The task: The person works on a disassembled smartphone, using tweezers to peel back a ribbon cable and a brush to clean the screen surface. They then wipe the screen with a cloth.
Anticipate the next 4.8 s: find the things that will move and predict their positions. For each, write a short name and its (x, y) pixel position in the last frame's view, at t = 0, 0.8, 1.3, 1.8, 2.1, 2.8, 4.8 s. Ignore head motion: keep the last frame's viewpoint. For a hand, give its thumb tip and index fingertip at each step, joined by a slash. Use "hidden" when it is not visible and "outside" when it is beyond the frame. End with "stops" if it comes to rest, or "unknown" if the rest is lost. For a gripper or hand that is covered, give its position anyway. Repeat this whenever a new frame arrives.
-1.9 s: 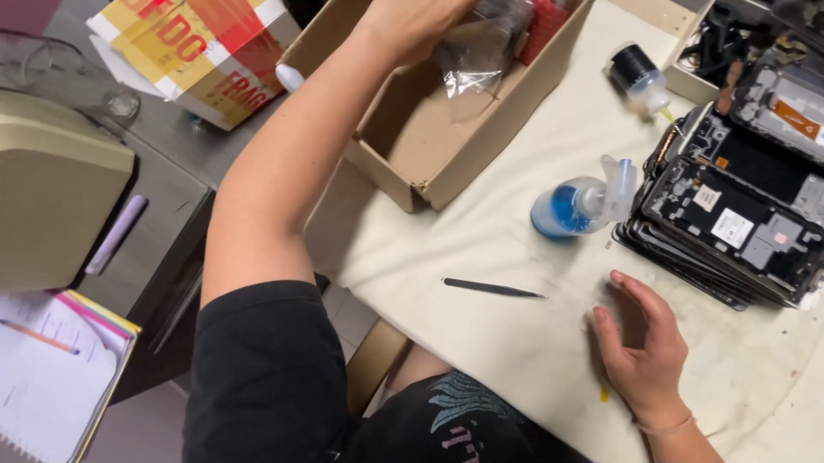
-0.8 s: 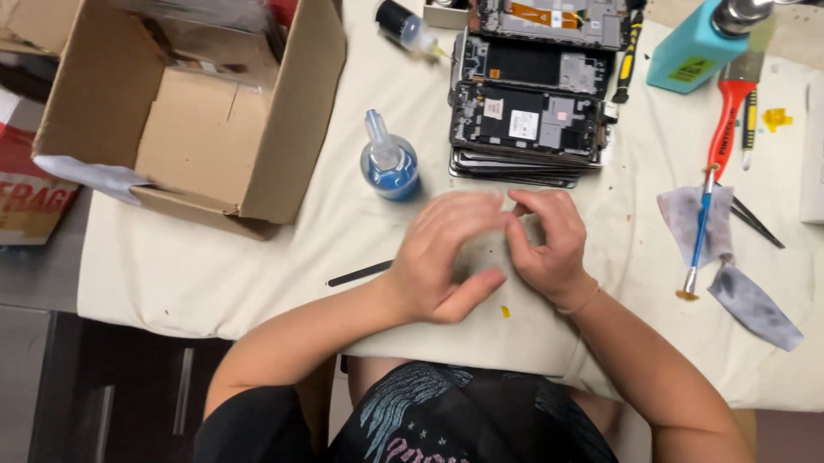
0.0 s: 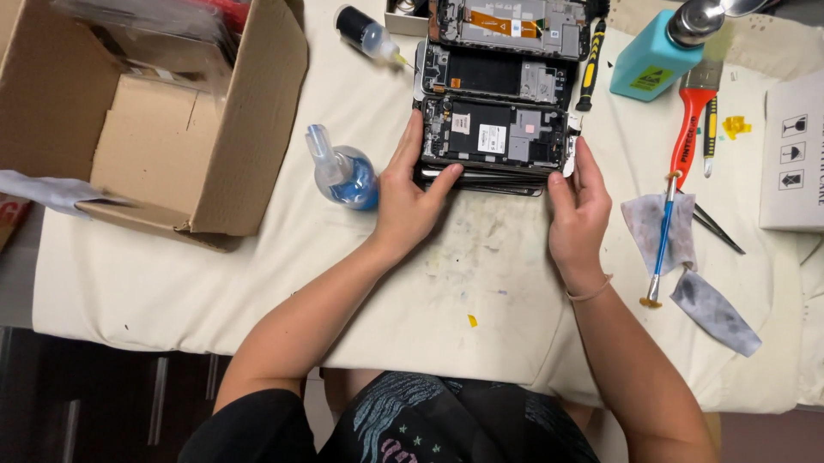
bunch of black phone frames: (494, 136) (504, 132) (518, 124) (520, 90) (525, 96) (510, 151) (493, 162)
phone screen with orange ribbon cable: hidden hidden (512, 172) (511, 151) (549, 143) (656, 187) (494, 286)
straight black tweezers: (306, 290) (306, 290) hidden hidden hidden hidden (450, 268)
curved black tweezers: (715, 228) (715, 228) (715, 228) (715, 228) (715, 228) (715, 228) (717, 208)
left hand: (457, 168)/(417, 111) (460, 155)/(427, 111) (472, 131)/(486, 115) (461, 111)/(467, 91) (457, 116)/(468, 97) (488, 184)/(478, 158) (452, 260)/(456, 255)
right hand: (556, 179)/(584, 141) (582, 167)/(590, 177) (601, 143)/(584, 172) (573, 164)/(579, 168) (627, 152)/(628, 154) (760, 141)/(741, 137) (712, 214)/(698, 210)

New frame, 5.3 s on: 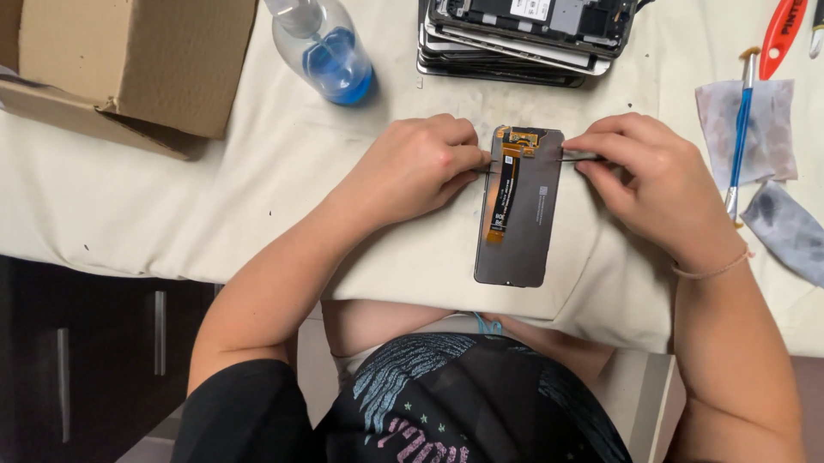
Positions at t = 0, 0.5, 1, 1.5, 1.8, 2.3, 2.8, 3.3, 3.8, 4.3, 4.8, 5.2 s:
straight black tweezers: (479, 168) (473, 144) (476, 156) (469, 162) (449, 159) (458, 158) (464, 161) (463, 185) (460, 184) (455, 181) (456, 179) (432, 184)
curved black tweezers: (592, 158) (592, 150) (577, 105) (578, 113) (568, 160) (557, 171) (552, 174) (562, 192) (561, 180) (557, 178) stops
left hand: (476, 172)/(483, 162) (491, 148)/(499, 133) (491, 165)/(502, 149) (482, 176)/(500, 154) (465, 176)/(455, 162) (480, 168)/(477, 171) (485, 166)/(483, 172) (479, 179)/(469, 187) (475, 179)/(456, 179) (469, 176)/(455, 169) (475, 175)/(448, 180) (465, 175)/(453, 185)
right hand: (584, 160)/(569, 147) (574, 148)/(563, 127) (567, 105)/(564, 90) (564, 111)/(565, 100) (556, 161)/(553, 149) (550, 174)/(545, 162) (545, 177)/(540, 165) (537, 193)/(526, 181) (536, 178)/(535, 165) (534, 168)/(530, 166) (529, 169)/(524, 161) (525, 165)/(521, 163)

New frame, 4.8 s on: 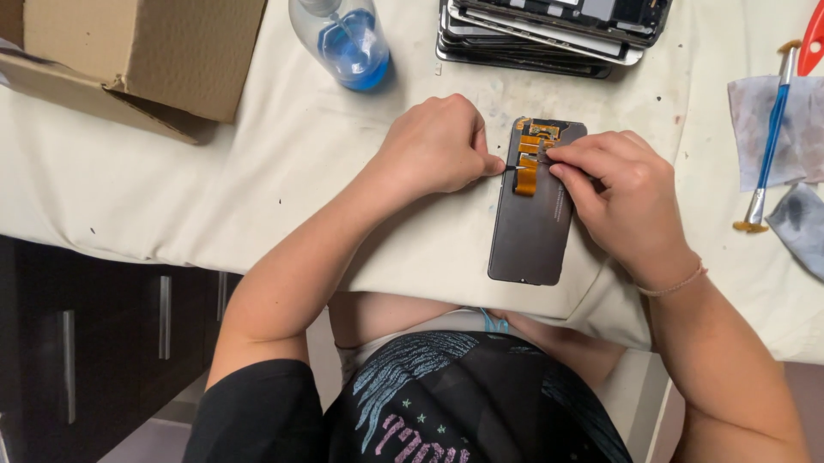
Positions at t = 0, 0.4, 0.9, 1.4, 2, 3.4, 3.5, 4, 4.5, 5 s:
straight black tweezers: (479, 171) (455, 176) (450, 183) (450, 187) (451, 191) (454, 200) stops
left hand: (499, 167)/(471, 172) (489, 167)/(477, 177) (491, 169)/(474, 184) (488, 171)/(475, 185) (491, 174)/(475, 189) stops

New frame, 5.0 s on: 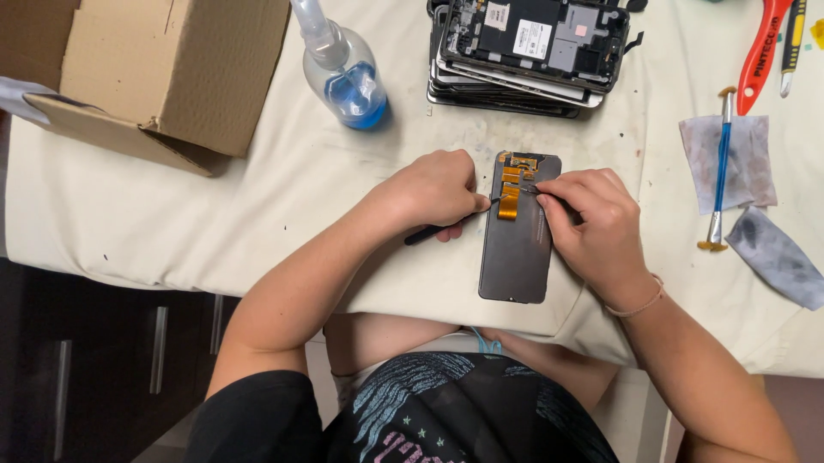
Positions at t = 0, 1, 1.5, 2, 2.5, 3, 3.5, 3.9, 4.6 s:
curved black tweezers: (568, 210) (566, 210) (564, 210) (562, 211) (558, 212) (553, 213) (616, 170) (629, 173) (567, 206)
right hand: (546, 192)/(539, 187) (543, 191)/(538, 189) (542, 190)/(537, 190) (537, 190)/(533, 188) (535, 191)/(530, 189) (530, 191)/(524, 191) (601, 155)/(598, 152) (615, 164)/(610, 161) (544, 187)/(539, 188)

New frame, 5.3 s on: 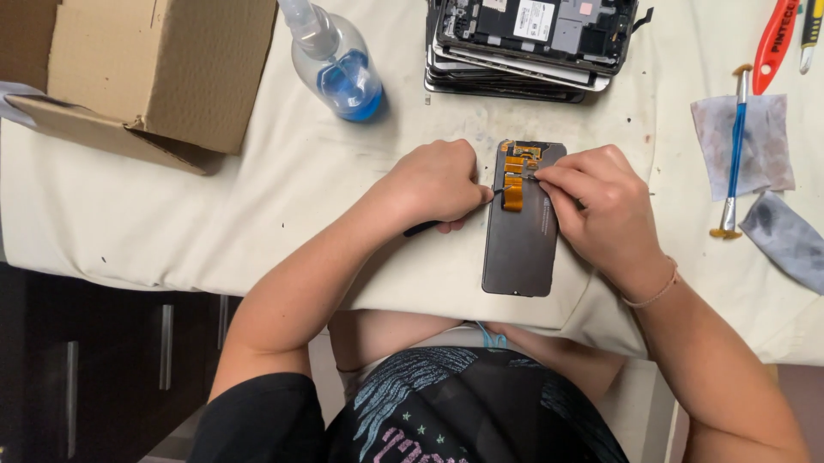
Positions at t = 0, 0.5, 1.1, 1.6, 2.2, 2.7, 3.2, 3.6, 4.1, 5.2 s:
curved black tweezers: (570, 197) (563, 195) (567, 196) (634, 158) (646, 170) (604, 172) (589, 184) (589, 189) (594, 184) (596, 187)
left hand: (482, 193)/(467, 212) (483, 192)/(467, 210) (484, 192)/(465, 212) (484, 192)/(458, 218) (483, 192)/(457, 221) (514, 183)/(504, 194) (505, 163)/(493, 160) (502, 158)/(502, 156) (499, 163)/(503, 164) (502, 166)/(499, 167)
right hand: (546, 176)/(542, 177) (534, 173)/(530, 176) (542, 173)/(540, 175) (612, 145)/(611, 137) (629, 163)/(626, 157) (576, 166)/(576, 159) (560, 170)/(556, 167) (562, 174)/(556, 167) (567, 170)/(558, 162) (568, 172)/(560, 168)

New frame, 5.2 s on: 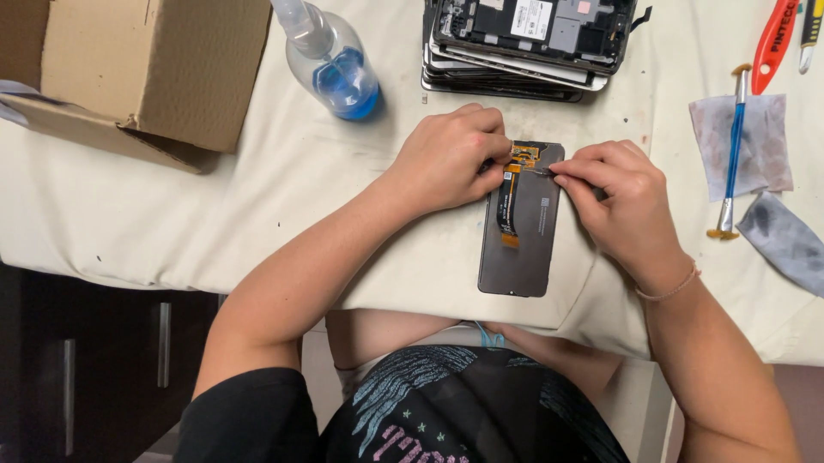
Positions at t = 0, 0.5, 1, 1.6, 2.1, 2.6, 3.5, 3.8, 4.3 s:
curved black tweezers: (588, 186) (589, 186) (587, 185) (584, 189) (581, 187) (623, 162) (585, 189) (587, 188) (602, 180)
right hand: (561, 171)/(553, 168) (560, 172)/(555, 169) (559, 170)/(554, 165) (558, 171)/(554, 169) (554, 170)/(549, 169) (611, 154)/(605, 145) (558, 170)/(551, 168) (560, 171)/(554, 168) (572, 167)/(568, 160)

